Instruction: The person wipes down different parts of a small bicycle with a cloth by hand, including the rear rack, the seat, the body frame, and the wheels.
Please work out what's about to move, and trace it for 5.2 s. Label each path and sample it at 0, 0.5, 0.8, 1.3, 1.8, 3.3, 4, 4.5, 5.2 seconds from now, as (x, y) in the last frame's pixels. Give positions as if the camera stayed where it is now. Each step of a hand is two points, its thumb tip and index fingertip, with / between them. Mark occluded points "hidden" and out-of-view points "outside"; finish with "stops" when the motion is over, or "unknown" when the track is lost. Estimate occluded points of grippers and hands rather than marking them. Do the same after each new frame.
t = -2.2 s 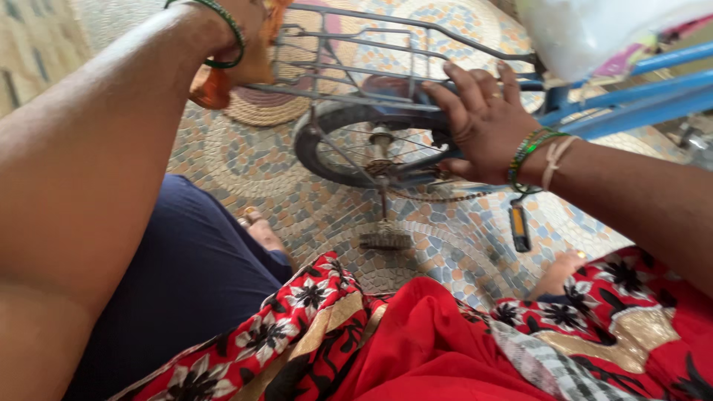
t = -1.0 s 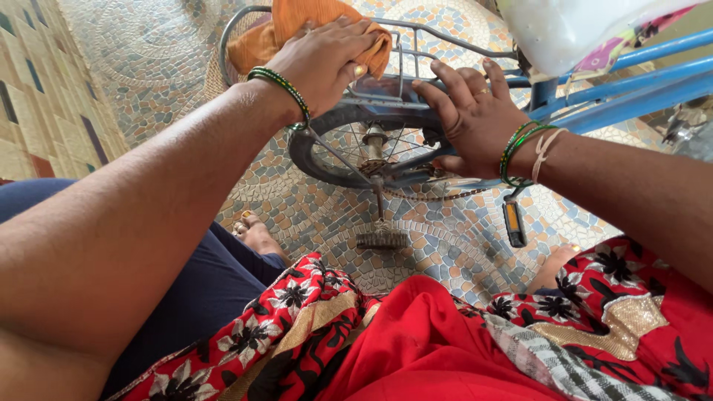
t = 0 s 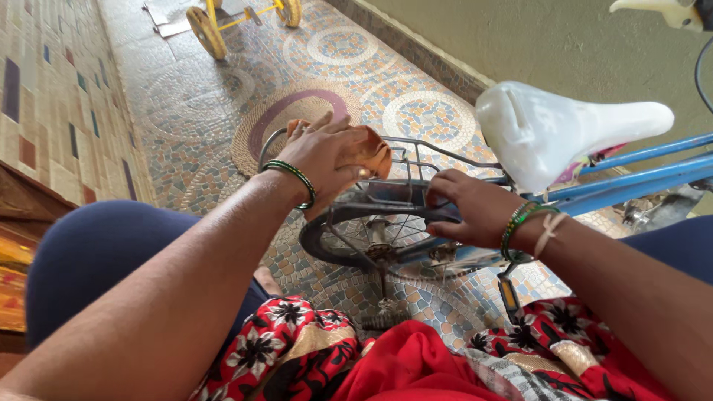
orange cloth: (359, 154) (329, 150) (346, 148) (325, 153) (360, 161) (404, 147) (366, 165) (402, 133) (350, 151)
left hand: (355, 175)/(362, 134) (365, 171)/(376, 145) (337, 177)/(360, 158) (363, 173)/(387, 151) (403, 185)/(417, 138) (345, 168)/(298, 123) (335, 172)/(297, 124) (379, 201)/(344, 134) (355, 198)/(330, 127)
right hand: (430, 232)/(434, 204) (424, 247)/(427, 210) (425, 250)/(426, 211) (426, 251)/(428, 214) (421, 215)/(447, 157) (427, 152)/(420, 143) (395, 184)/(389, 174) (427, 159)/(412, 143) (389, 182)/(370, 161)

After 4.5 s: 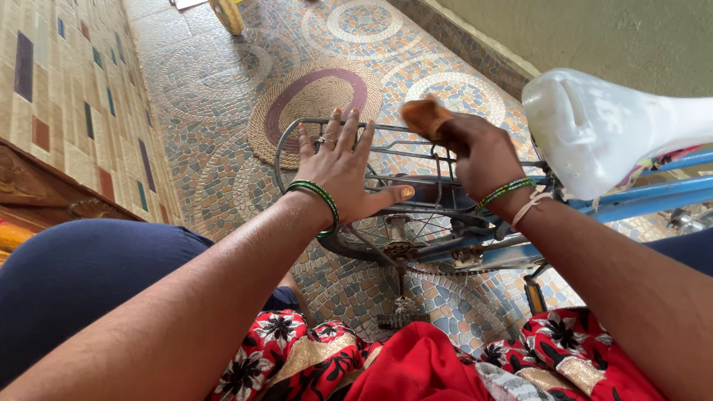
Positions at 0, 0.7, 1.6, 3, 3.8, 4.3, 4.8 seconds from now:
orange cloth: (428, 118) (372, 138) (412, 136) (524, 82) (473, 64) (434, 133) hidden
small blue bicycle with white seat: (535, 214) (529, 210) (532, 209) (536, 207) (533, 212) (533, 211) (520, 212)
metal spring clamp of bicycle rack: (407, 156) (407, 156) (407, 156) (395, 155) (410, 125) (416, 121) (409, 127)
left hand: (402, 191)/(365, 119) (377, 189)/(351, 111) (372, 194)/(361, 133) (459, 194)/(436, 178) (423, 83)/(407, 92) (428, 75)/(438, 104) (441, 66)/(411, 99)
right hand: (455, 146)/(439, 128) (413, 171)/(393, 149) (448, 169)/(429, 152) (547, 56)/(534, 47) (497, 96)/(497, 74) (442, 159)/(443, 141) (393, 196)/(362, 179)

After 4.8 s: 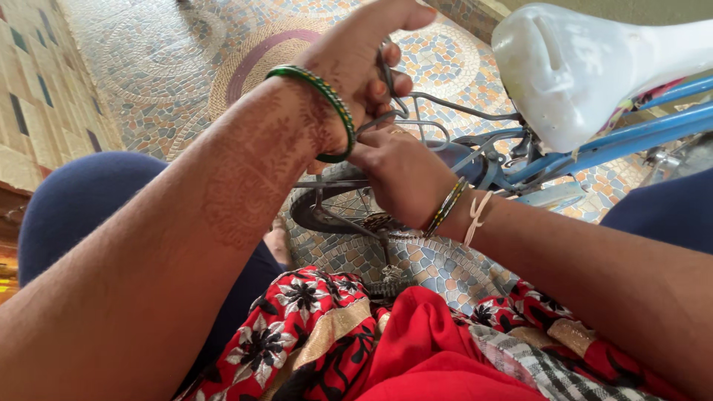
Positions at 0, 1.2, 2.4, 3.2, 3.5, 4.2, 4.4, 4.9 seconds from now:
orange cloth: hidden (358, 155) (414, 25) (358, 55) (404, 159) (400, 39) (398, 42) (406, 43)
small blue bicycle with white seat: (513, 176) (516, 176) (503, 176) (496, 180) (501, 179) (511, 186) (516, 189) (519, 187)
metal spring clamp of bicycle rack: (390, 87) (391, 86) (409, 103) (414, 111) (416, 113) (421, 122) (423, 142) (391, 157)
left hand: (422, 15)/(390, 57) outside/(385, 38) (450, 65)/(442, 86) (452, 66)/(428, 109) (457, 77)/(443, 108) (457, 45)/(439, 118) (464, 74)/(441, 134) (457, 152)/(421, 168)
right hand: (377, 169)/(342, 153) (403, 161)/(369, 142) (418, 38)/(400, 29) (400, 84)/(386, 96) (399, 90)/(384, 109) (445, 54)/(430, 35) (448, 45)/(433, 28) (455, 35)/(437, 23)

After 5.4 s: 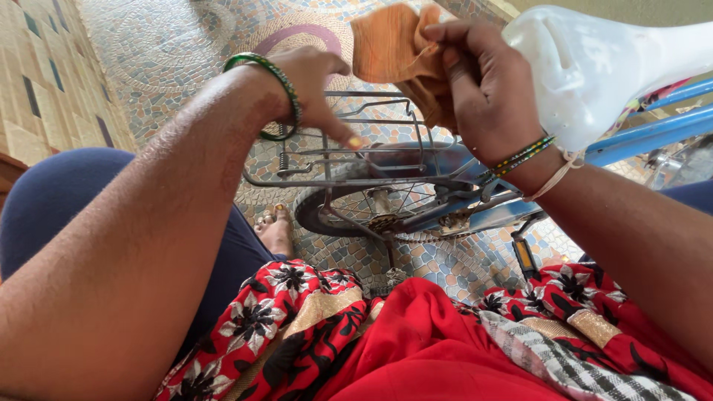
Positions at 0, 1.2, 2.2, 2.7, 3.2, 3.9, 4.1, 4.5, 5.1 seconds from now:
orange cloth: (403, 56) (322, 116) (406, 112) (398, 83) (313, 123) (303, 122) (305, 128) (307, 126) (376, 123)
left hand: (355, 155)/(335, 73) (318, 186)/(304, 80) (284, 175)/(292, 84) (297, 140)/(291, 80) (299, 170)/(292, 87) (282, 173)/(300, 94) (281, 174)/(300, 90) (287, 180)/(308, 100) (318, 182)/(294, 86)
right hand: (447, 56)/(432, 41) (358, 148)/(335, 128) (417, 139)/(424, 116) (419, 101)/(414, 82) (342, 165)/(316, 146) (349, 156)/(309, 140) (329, 173)/(293, 146) (318, 157)/(291, 115) (399, 125)/(376, 105)

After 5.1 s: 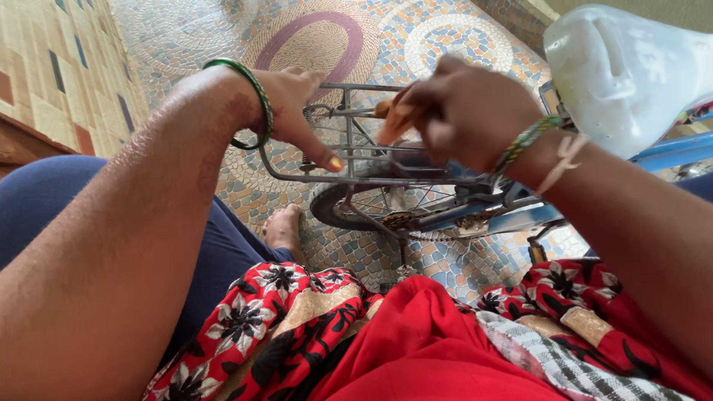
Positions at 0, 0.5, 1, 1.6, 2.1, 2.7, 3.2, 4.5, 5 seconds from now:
orange cloth: (396, 117) (402, 121) (399, 98) (396, 95) (423, 72) (451, 102) (439, 127) (350, 152) (419, 127)
left hand: (333, 177)/(311, 77) (384, 195)/(357, 75) (385, 194)/(374, 94) (388, 194)/(367, 93) (386, 193)/(371, 86) (384, 191)/(363, 72) (381, 194)/(362, 76) (315, 199)/(318, 73) (339, 135)/(324, 76)
right hand: (419, 120)/(396, 99) (426, 125)/(405, 104) (418, 121)/(408, 89) (414, 119)/(398, 93) (439, 64)/(428, 59) (465, 117)/(465, 87) (435, 158)/(428, 134) (364, 196)/(348, 172) (431, 137)/(432, 124)

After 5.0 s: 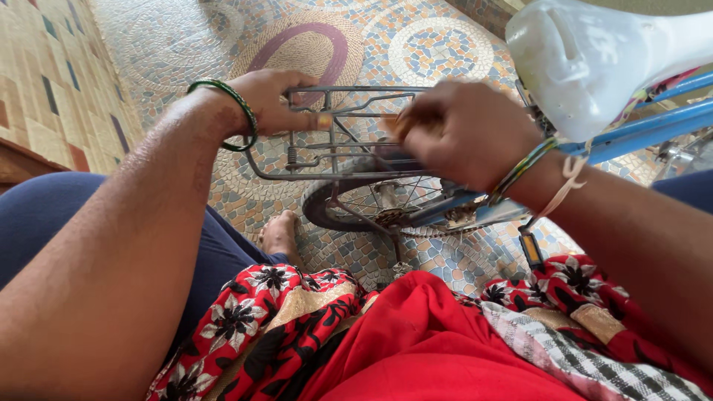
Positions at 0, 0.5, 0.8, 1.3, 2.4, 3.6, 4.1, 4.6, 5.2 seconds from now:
orange cloth: (401, 125) (428, 111) (435, 92) (421, 111) (382, 105) (447, 133) (482, 162) (461, 157) (620, 26)
small blue bicycle with white seat: (521, 167) (524, 168) (522, 170) (517, 165) (520, 169) (524, 154) (512, 161) (516, 162) (492, 157)
metal spring clamp of bicycle rack: (356, 125) (367, 123) (373, 102) (358, 124) (387, 116) stops
left hand: (325, 137)/(308, 80) (314, 126)/(313, 81) (309, 148)/(315, 86) (307, 145)/(310, 87) (314, 133)/(303, 86) (376, 196)/(384, 78) (370, 201)/(393, 90) (401, 184)/(399, 90) (393, 169)/(390, 97)
right hand: (412, 134)/(413, 121) (414, 131)/(427, 98) (421, 109)/(432, 80) (410, 126)/(418, 99) (382, 128)/(373, 102) (472, 172)/(452, 127) (483, 183)/(483, 153) (467, 187)/(449, 157) outside

